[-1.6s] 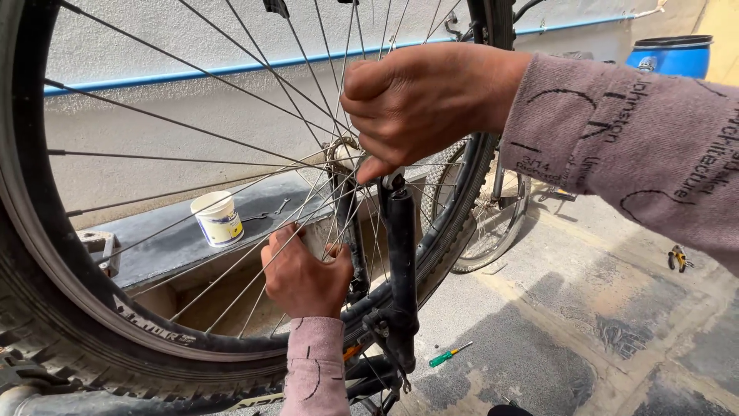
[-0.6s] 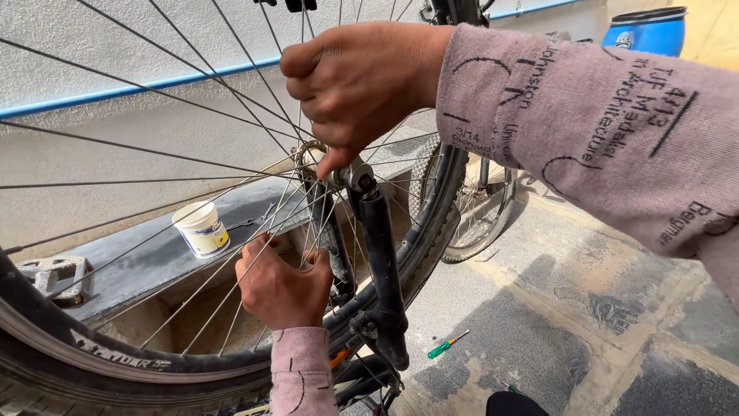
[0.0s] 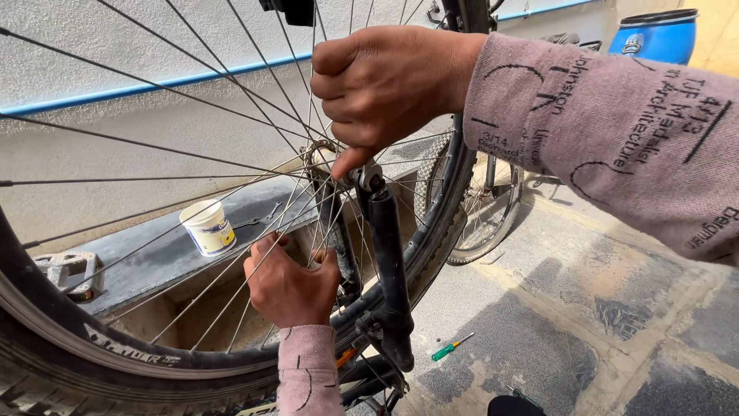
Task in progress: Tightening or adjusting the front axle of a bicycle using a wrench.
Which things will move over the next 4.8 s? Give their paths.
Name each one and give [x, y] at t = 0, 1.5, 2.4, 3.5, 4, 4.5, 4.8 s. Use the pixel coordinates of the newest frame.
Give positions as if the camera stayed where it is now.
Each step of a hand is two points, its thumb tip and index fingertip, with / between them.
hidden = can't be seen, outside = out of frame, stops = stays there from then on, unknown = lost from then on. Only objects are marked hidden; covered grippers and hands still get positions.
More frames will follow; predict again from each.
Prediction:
silver metal wrench: [367, 170] hidden [374, 202] [390, 192] [399, 195] [393, 171] [390, 182]

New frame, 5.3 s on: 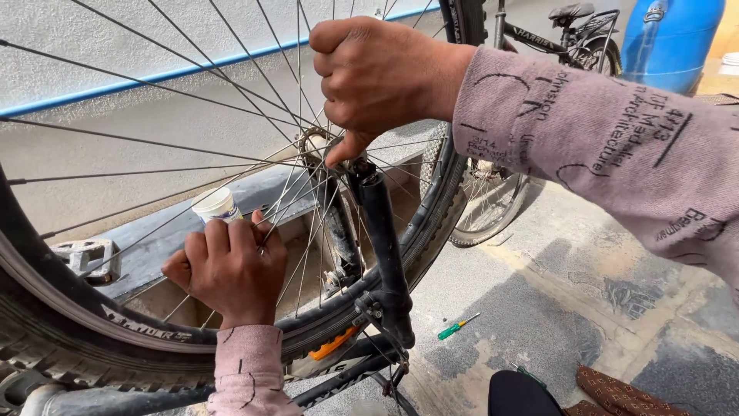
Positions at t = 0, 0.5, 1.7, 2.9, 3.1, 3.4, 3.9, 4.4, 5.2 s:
silver metal wrench: [358, 159] hidden [342, 117] [345, 113] [368, 119] [359, 150] [349, 132] [320, 148] [323, 145]
left hand: [253, 212]/[249, 238] [253, 216]/[249, 244] [247, 215]/[239, 243] [242, 230]/[240, 245] [239, 235]/[234, 250] [239, 237]/[232, 250] [241, 236]/[233, 248] [244, 237]/[236, 251] [245, 237]/[238, 254]
right hand: [345, 170]/[386, 89] [356, 160]/[403, 81] [345, 137]/[385, 73] [340, 162]/[388, 87] [353, 146]/[407, 124] [365, 150]/[386, 172] [353, 121]/[386, 82] [327, 136]/[343, 76] [291, 140]/[342, 78]

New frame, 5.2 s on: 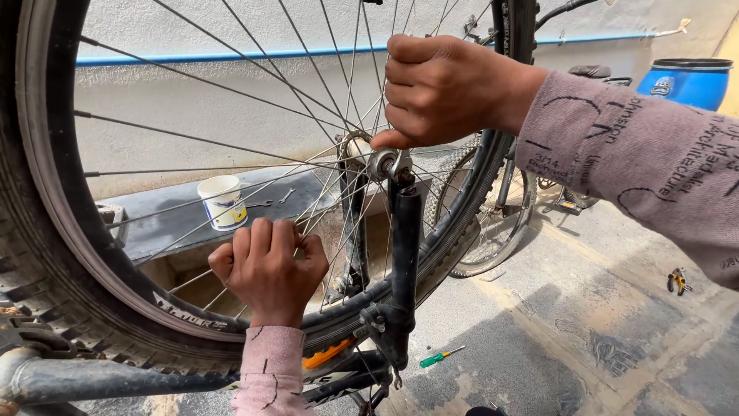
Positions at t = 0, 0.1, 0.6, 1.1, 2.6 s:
silver metal wrench: [402, 158] [402, 158] [409, 148] [421, 164] [432, 237]
left hand: [297, 234]/[291, 248] [296, 234]/[291, 247] [295, 230]/[293, 243] [296, 225]/[289, 232] unknown
right hand: [374, 149]/[433, 103] [370, 140]/[434, 102] [379, 102]/[438, 103] [437, 148]/[436, 192] [439, 247]/[453, 245]

